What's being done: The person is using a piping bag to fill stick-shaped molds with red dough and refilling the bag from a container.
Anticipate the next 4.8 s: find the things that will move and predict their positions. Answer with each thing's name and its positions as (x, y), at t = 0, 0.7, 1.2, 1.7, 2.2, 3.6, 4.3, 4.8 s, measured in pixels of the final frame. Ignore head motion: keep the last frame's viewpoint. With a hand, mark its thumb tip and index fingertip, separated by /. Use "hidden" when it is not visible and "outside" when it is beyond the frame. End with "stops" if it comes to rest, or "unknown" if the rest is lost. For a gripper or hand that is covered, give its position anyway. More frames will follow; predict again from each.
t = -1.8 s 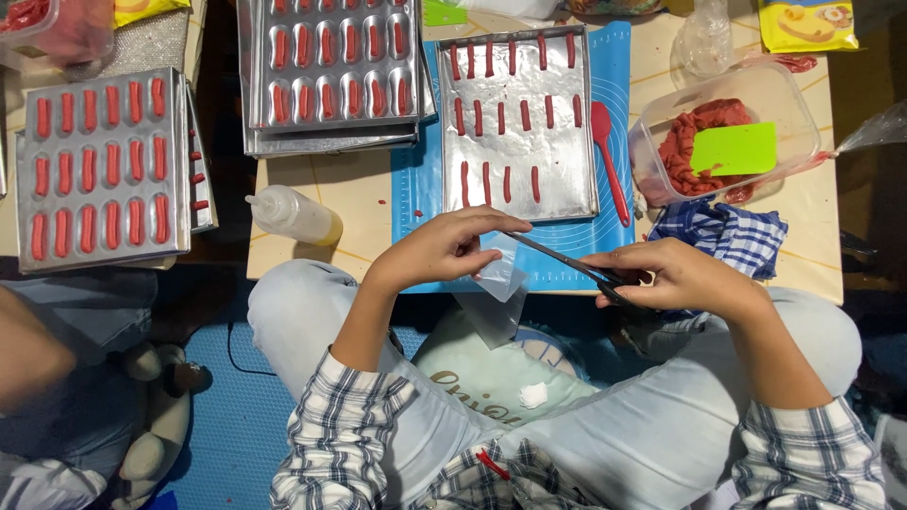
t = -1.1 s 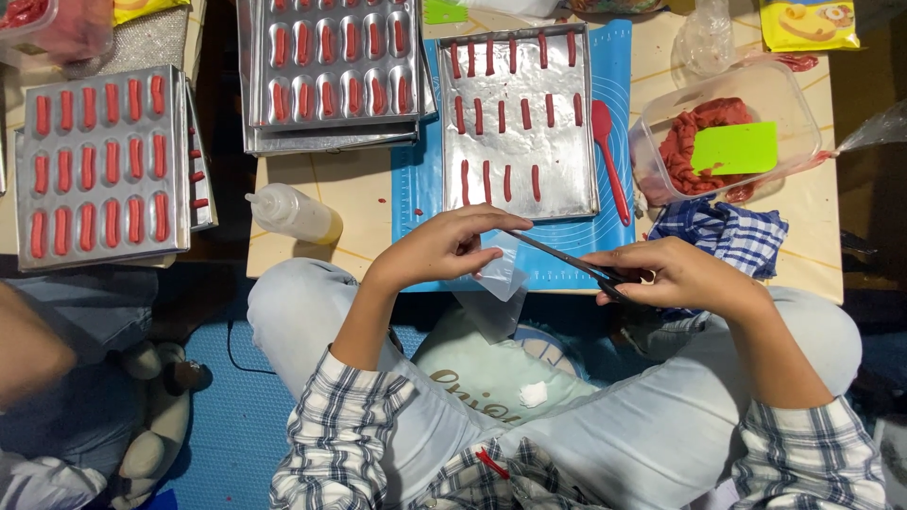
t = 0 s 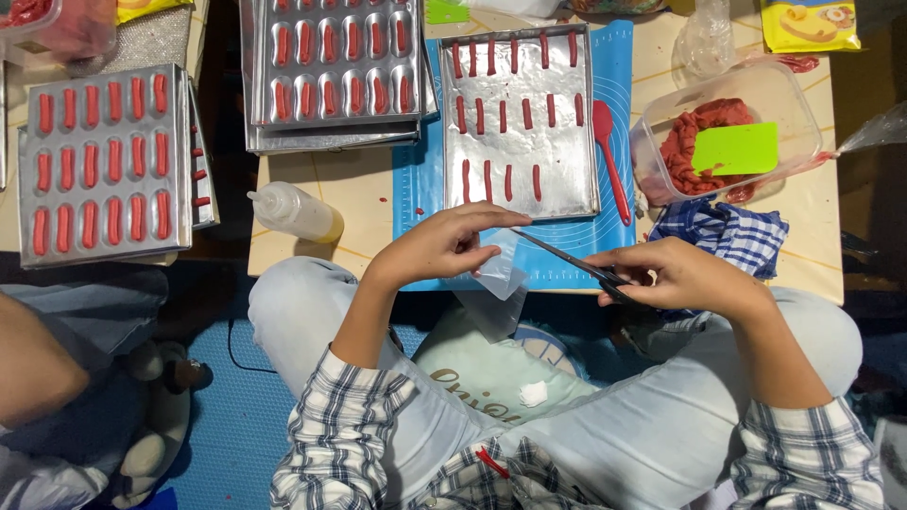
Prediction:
black-handled scissors: (587, 268) (599, 239) (603, 257) (642, 274) stops
translucent plastic piping bag: (496, 278) (490, 275) (506, 288) (509, 285) (522, 250) (625, 248) (569, 210) (518, 206)
left hand: (501, 255)/(526, 222) (518, 320)/(575, 287) (515, 274)/(544, 196) (518, 270)/(543, 190) (501, 231)/(486, 147) (549, 225)/(516, 176) (501, 216)/(509, 208) (491, 212)/(481, 168)
right hand: (616, 293)/(586, 264) (618, 268)/(610, 236) (615, 251)/(622, 236) (580, 250)/(584, 240) (582, 282)/(581, 215) (687, 197)/(659, 176) (805, 174)/(699, 136) (800, 206)/(661, 179)

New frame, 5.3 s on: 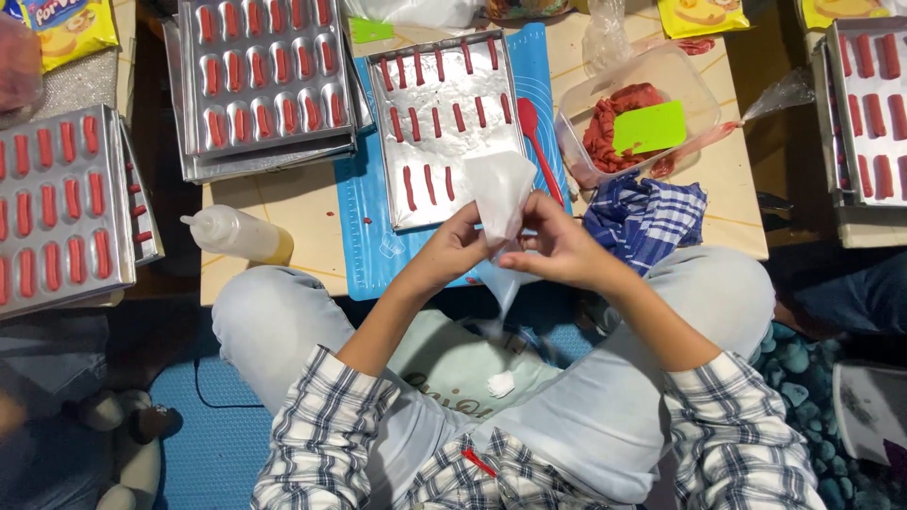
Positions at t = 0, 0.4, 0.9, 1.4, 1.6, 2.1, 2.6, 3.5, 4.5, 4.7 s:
translucent plastic piping bag: (500, 210) (506, 230) (518, 230) (505, 221) (524, 222) (506, 211) (487, 215) (447, 173) (464, 178) (464, 178)
green dough scraper: (651, 127) (651, 127) (651, 127) (651, 127) (651, 127) (651, 127) (651, 127) (651, 127) (626, 101) (613, 97)
left hand: (503, 240)/(506, 217) (439, 203)/(443, 205) (465, 221)/(486, 204) (476, 237)/(474, 197) (483, 237)/(482, 200) (495, 243)/(475, 188) (451, 228)/(461, 182) (412, 183)/(422, 177) (438, 181)/(449, 176) (439, 184)/(449, 179)
right hand: (506, 264)/(522, 225) (567, 206)/(564, 192) (576, 194)/(559, 183) (552, 201)/(540, 195) (556, 199)/(543, 194) (529, 224)/(531, 206) (501, 267)/(509, 219) (608, 164)/(602, 146) (632, 94)/(643, 105) (611, 94)/(622, 109)

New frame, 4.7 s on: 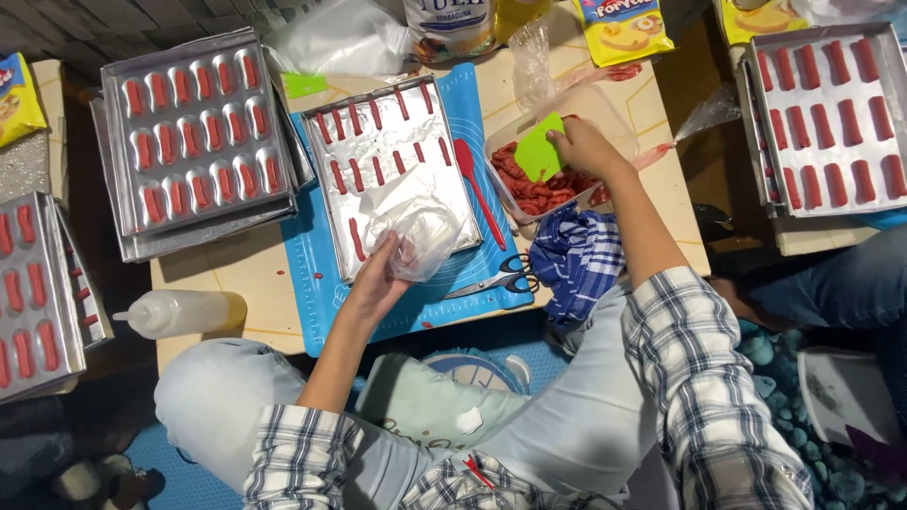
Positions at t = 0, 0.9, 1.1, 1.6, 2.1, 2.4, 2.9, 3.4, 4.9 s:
translucent plastic piping bag: (415, 227) (410, 214) (418, 213) (431, 244) (435, 246) (435, 253) (408, 256) (413, 245) (407, 245)
green dough scraper: (540, 147) (607, 88) (563, 103) (430, 191) (433, 188) (430, 191) (426, 198) (425, 203) (452, 207)
lump of red dough: (531, 181) (569, 97) (531, 108) (399, 186) (394, 191) (397, 197) (395, 218) (408, 230) (408, 233)
left hand: (390, 238)/(402, 229) (372, 231)/(388, 215) (396, 239)/(389, 211) (395, 232)/(399, 215) (387, 239)/(400, 219) (367, 228)/(407, 218) (333, 222)/(395, 212) (340, 228)/(401, 217) (356, 231)/(395, 214)
right hand: (548, 131)/(562, 141) (636, 66)/(611, 68) (590, 79)/(567, 85) (470, 163)/(455, 157) (472, 173)/(458, 152) (468, 175)/(456, 150) (467, 184)/(459, 165) (479, 189)/(459, 179) (515, 210)/(490, 189)

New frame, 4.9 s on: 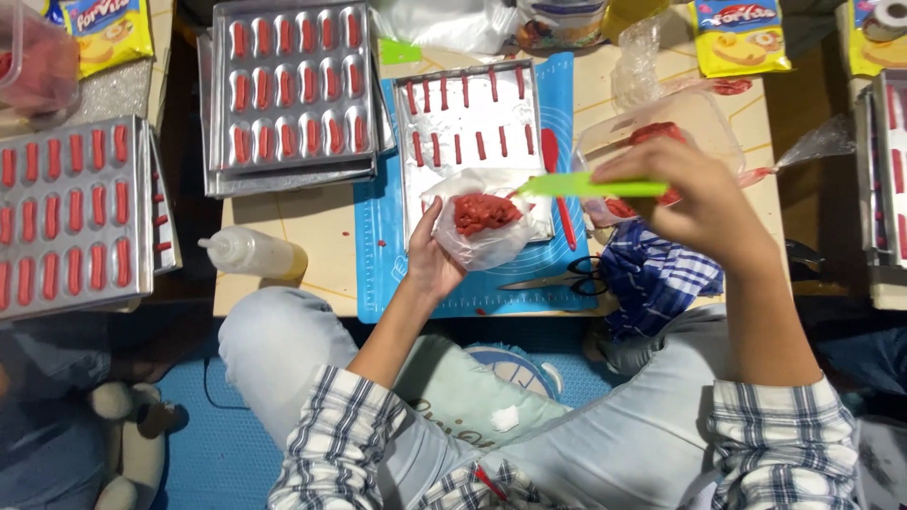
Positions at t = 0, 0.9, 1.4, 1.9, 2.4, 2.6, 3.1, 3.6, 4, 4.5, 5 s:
green dough scraper: (592, 186) (688, 143) (695, 132) (666, 149) (666, 151) (663, 148) (644, 147) (630, 142) (657, 141) (654, 153) (632, 154)
right hand: (622, 205)/(602, 179) (705, 144)/(720, 128) (716, 131)/(736, 118) (676, 149)/(689, 140) (686, 144)/(709, 132) (684, 138)/(710, 127) (661, 126)/(685, 125) (640, 111)/(653, 111) (676, 117)/(694, 113) (671, 137)/(685, 143) (660, 142)/(676, 146)

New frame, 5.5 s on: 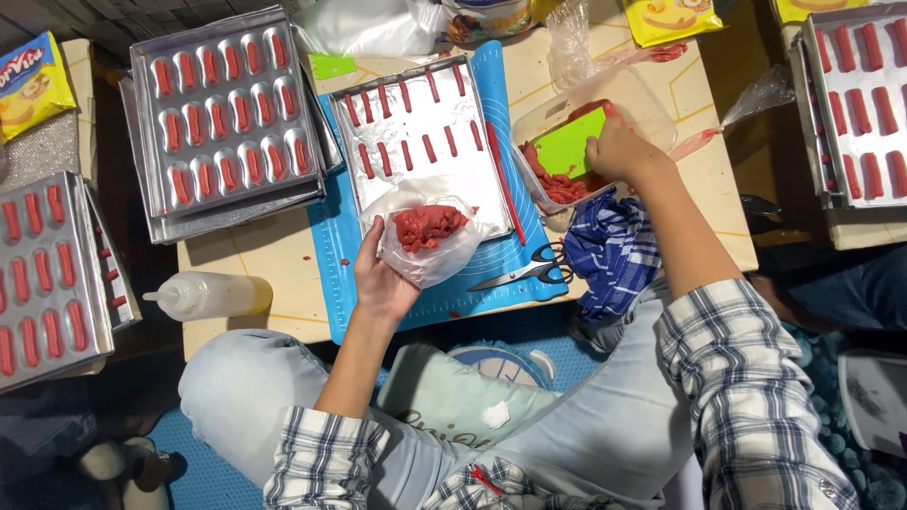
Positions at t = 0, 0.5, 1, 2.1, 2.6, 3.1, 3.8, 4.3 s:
green dough scraper: (570, 143) (561, 141) (590, 115) (618, 116) (623, 97) (619, 95) (462, 174) (472, 207)
right hand: (592, 135)/(614, 124) (580, 132)/(591, 135) (622, 100)/(619, 106) (653, 107)/(648, 121) (660, 90)/(647, 102) (657, 89)/(643, 100) (513, 172)/(497, 154) (519, 175)/(491, 178)

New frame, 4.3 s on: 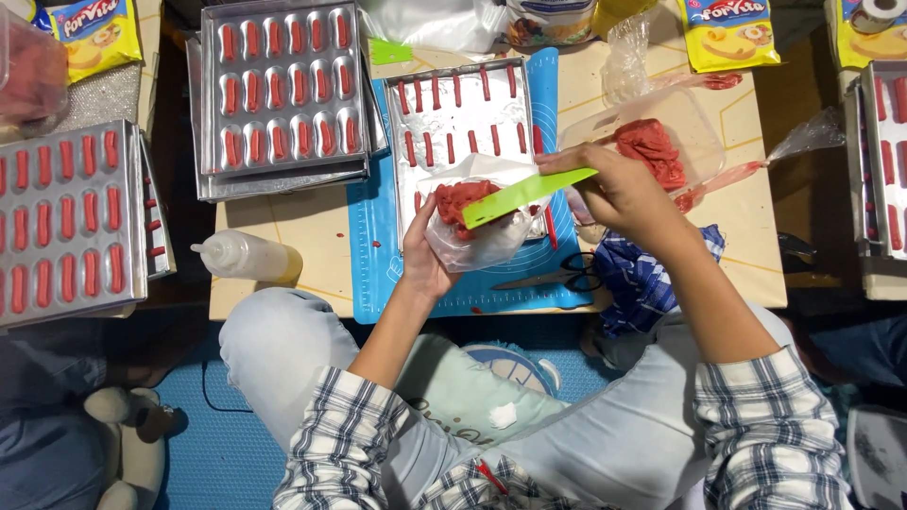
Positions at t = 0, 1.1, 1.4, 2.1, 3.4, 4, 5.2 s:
translucent plastic piping bag: (478, 220) (485, 216) (499, 223) (491, 220) (533, 224) (576, 153) (548, 192)
green dough scraper: (527, 195) (658, 170) (670, 206) stops
lump of red dough: (465, 203) (472, 207) (489, 213) (487, 225) (514, 266) (543, 208) (573, 229)
left hand: (431, 191)/(460, 184) (431, 197)/(465, 182) (445, 198)/(477, 191) (449, 211)/(461, 194) (582, 136)/(634, 104) (525, 270)/(526, 255) (503, 280)/(508, 258)
right hand: (574, 173)/(546, 172) (710, 165)/(710, 147) (602, 181)/(580, 143) (555, 198)/(546, 149) (510, 267)/(490, 242) (576, 171)/(523, 164) (581, 204)/(571, 206)

